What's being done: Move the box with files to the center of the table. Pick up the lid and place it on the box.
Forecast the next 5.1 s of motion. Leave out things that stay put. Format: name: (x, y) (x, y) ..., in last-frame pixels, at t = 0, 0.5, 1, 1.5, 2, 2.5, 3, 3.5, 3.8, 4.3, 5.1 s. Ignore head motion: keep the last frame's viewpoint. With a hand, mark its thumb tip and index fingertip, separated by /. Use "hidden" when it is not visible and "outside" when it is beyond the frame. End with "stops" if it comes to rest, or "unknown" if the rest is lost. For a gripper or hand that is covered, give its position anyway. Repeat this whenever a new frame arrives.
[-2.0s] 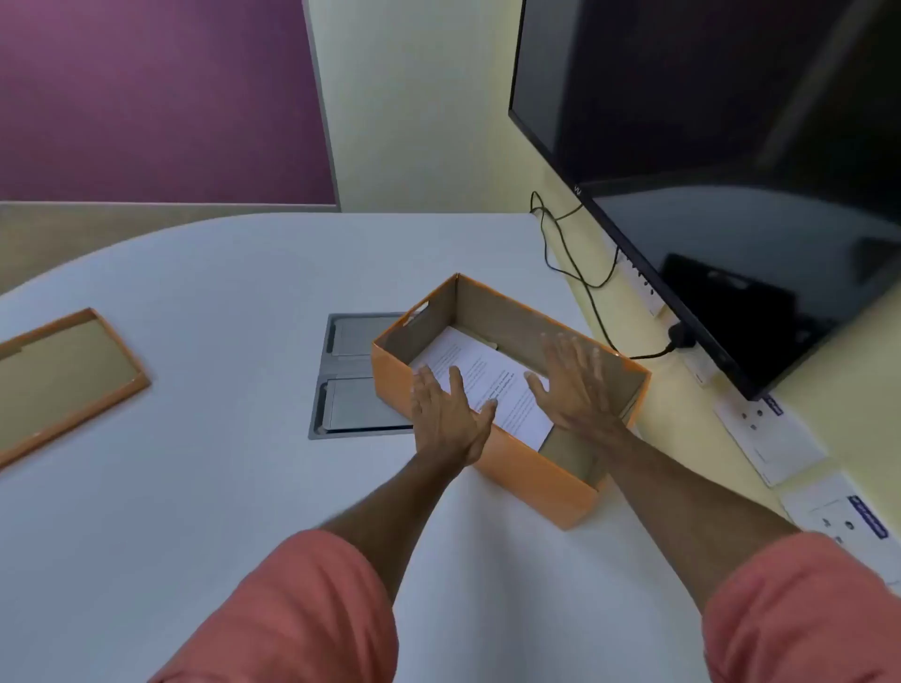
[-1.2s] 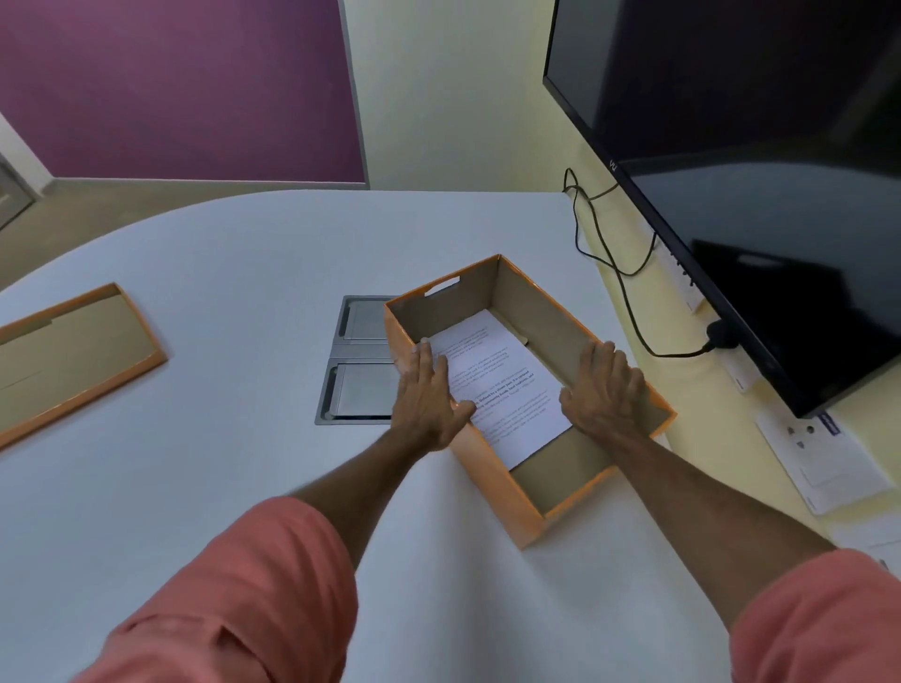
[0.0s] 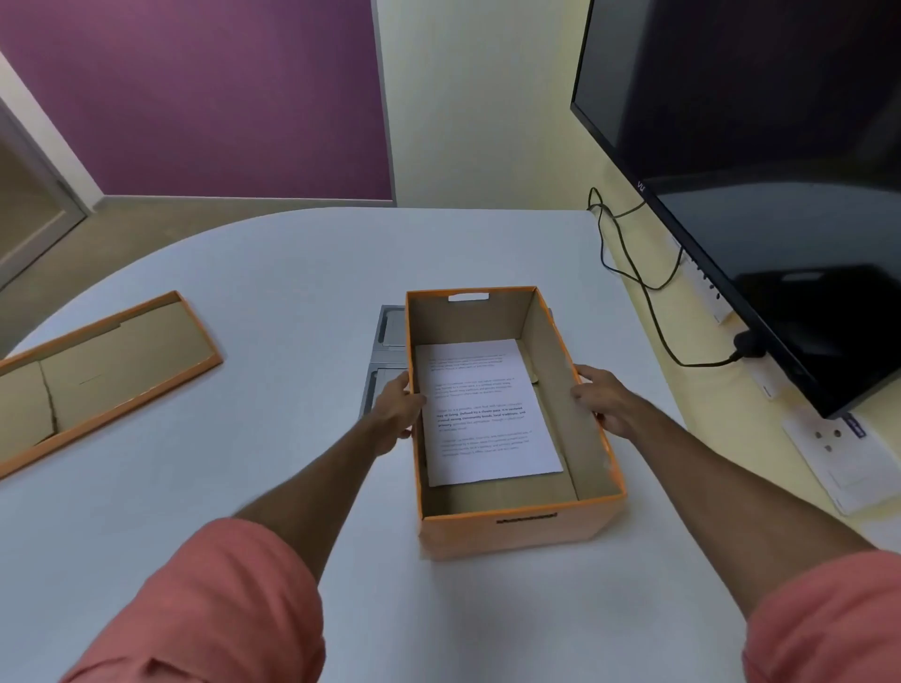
orange cardboard box: (504, 418) (422, 456) (388, 514) (405, 507) (397, 508) (429, 444) stops
orange box lid: (92, 380) (92, 380) (92, 380) (92, 380) (92, 380) (92, 380) (92, 380) (92, 380) (92, 380) (95, 379) (130, 395)
left hand: (425, 399)/(415, 372) (295, 436)/(305, 430) (221, 513)/(241, 494) (243, 515)/(252, 490) (257, 501)/(238, 469) (226, 481)/(215, 425) (92, 434)/(86, 384) (29, 390)/(31, 356) (39, 400)/(44, 371) (61, 419)/(65, 401) (66, 377)/(55, 355)
right hand: (576, 396)/(566, 375) (484, 452)/(473, 425) (425, 541)/(432, 506) (435, 532)/(436, 503) (409, 500)/(451, 477) (311, 470)/(362, 414) (137, 431)/(196, 371) (42, 386)/(95, 344) (43, 394)/(88, 361) (82, 420)/(111, 387) (151, 405)/(179, 370)

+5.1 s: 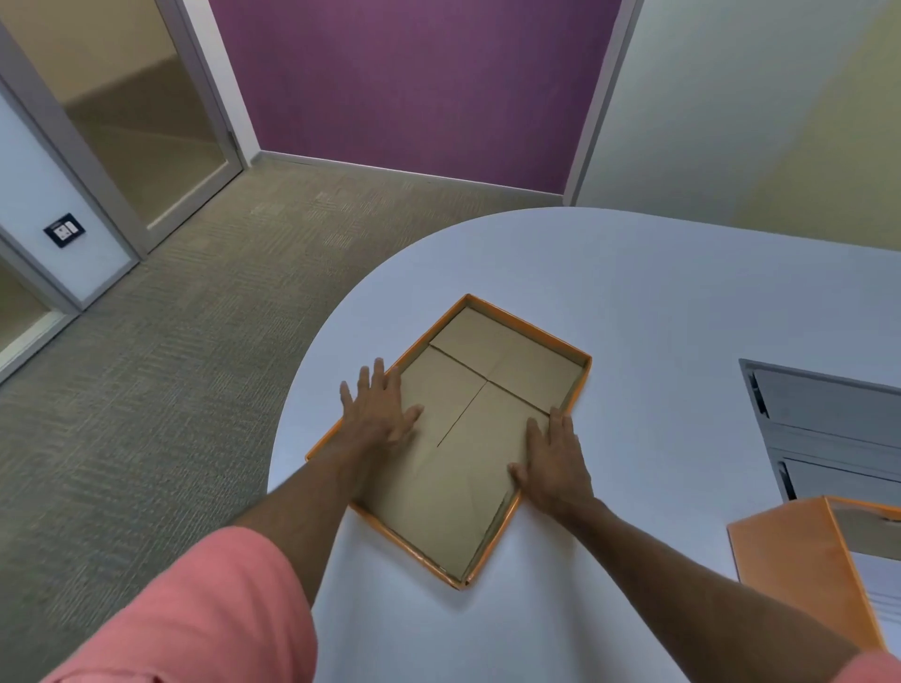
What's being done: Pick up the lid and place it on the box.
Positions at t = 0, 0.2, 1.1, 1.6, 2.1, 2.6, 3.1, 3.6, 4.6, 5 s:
orange box lid: (458, 430) (459, 430) (516, 422) (699, 418) outside outside outside outside outside outside
left hand: (420, 406)/(392, 368) (423, 416)/(394, 389) (414, 401)/(417, 386) (597, 429)/(586, 376) outside outside outside outside outside/(890, 569) outside
right hand: (512, 459)/(535, 414) (522, 458)/(534, 415) (621, 439)/(623, 396) (885, 451)/(872, 387) outside outside outside outside outside outside

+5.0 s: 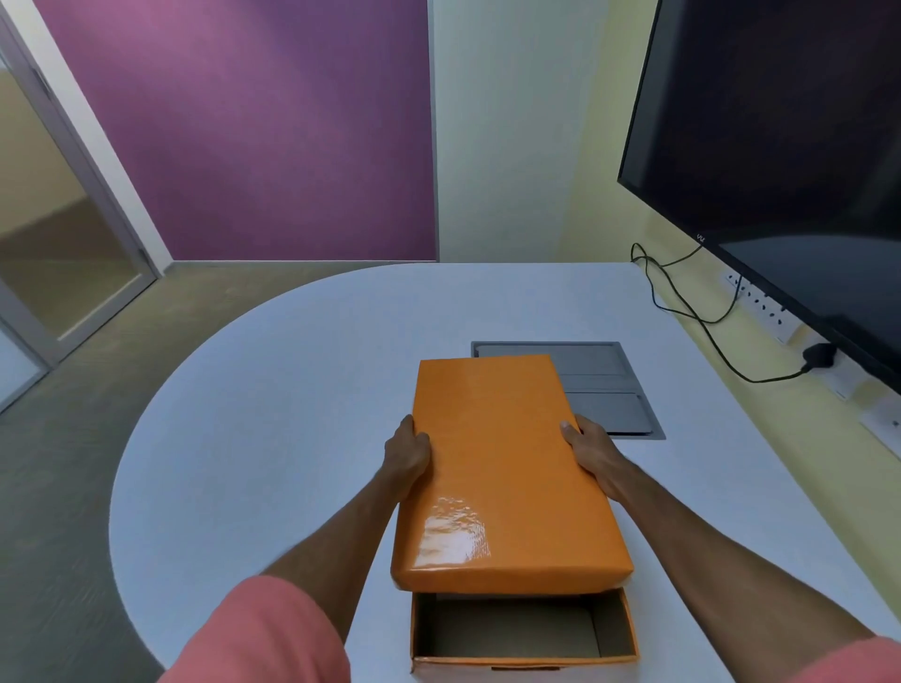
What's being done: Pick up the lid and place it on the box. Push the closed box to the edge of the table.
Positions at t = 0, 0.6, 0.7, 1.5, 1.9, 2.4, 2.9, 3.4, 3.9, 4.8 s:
orange cardboard box: (521, 627) (521, 627) (521, 627) (521, 627) (521, 627) (521, 627) (521, 627) (521, 627) (519, 646) (516, 682)
orange box lid: (503, 469) (511, 473) (509, 479) (515, 512) (509, 520) stops
left hand: (423, 427)/(419, 419) (434, 430)/(427, 420) (433, 435)/(429, 425) (449, 491)/(437, 471) (458, 545)/(430, 503) (457, 557)/(430, 514) (472, 534)/(438, 495) (485, 458)/(454, 419) (494, 448)/(467, 415) (468, 488)/(429, 449)
right hand: (563, 421)/(557, 420) (572, 429)/(566, 428) (571, 434)/(566, 432) (577, 492)/(589, 476) (575, 548)/(601, 513) (572, 561)/(597, 524) (554, 538)/(585, 498) (511, 446)/(537, 411) (504, 437)/(527, 410) (551, 494)/(578, 482)

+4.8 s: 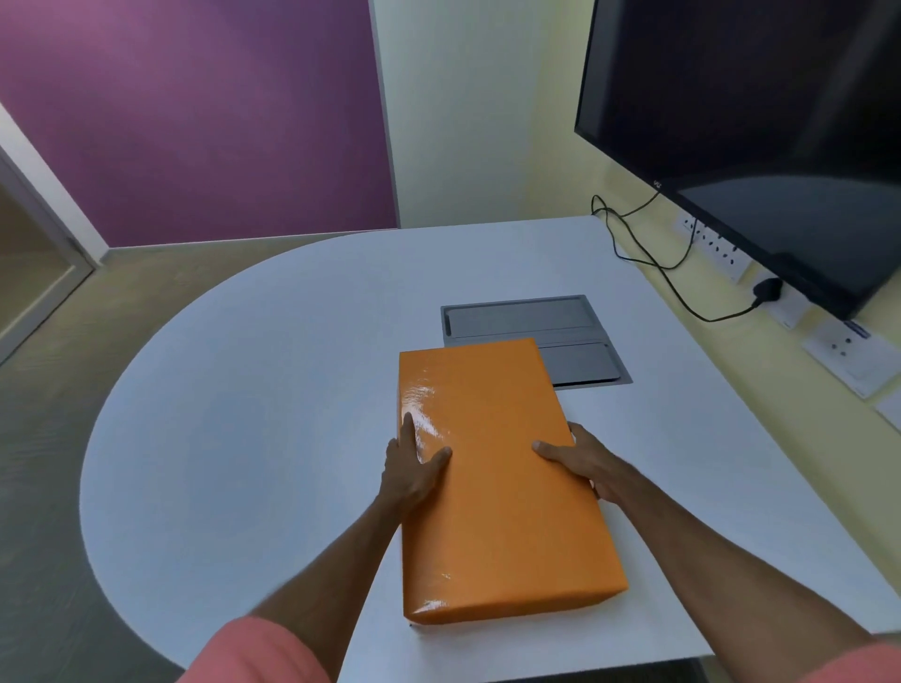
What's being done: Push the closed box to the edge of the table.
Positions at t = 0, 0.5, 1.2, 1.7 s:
orange cardboard box: (510, 617) (522, 598) (692, 586) (829, 613)
orange box lid: (496, 476) (509, 457) (656, 444) (762, 464)
left hand: (450, 447)/(408, 415) (464, 431)/(408, 398) (569, 373)/(552, 395) (676, 391)/(637, 410)
right hand: (530, 443)/(554, 429) (548, 434)/(564, 410) (708, 420)/(707, 400) (813, 440)/(801, 423)

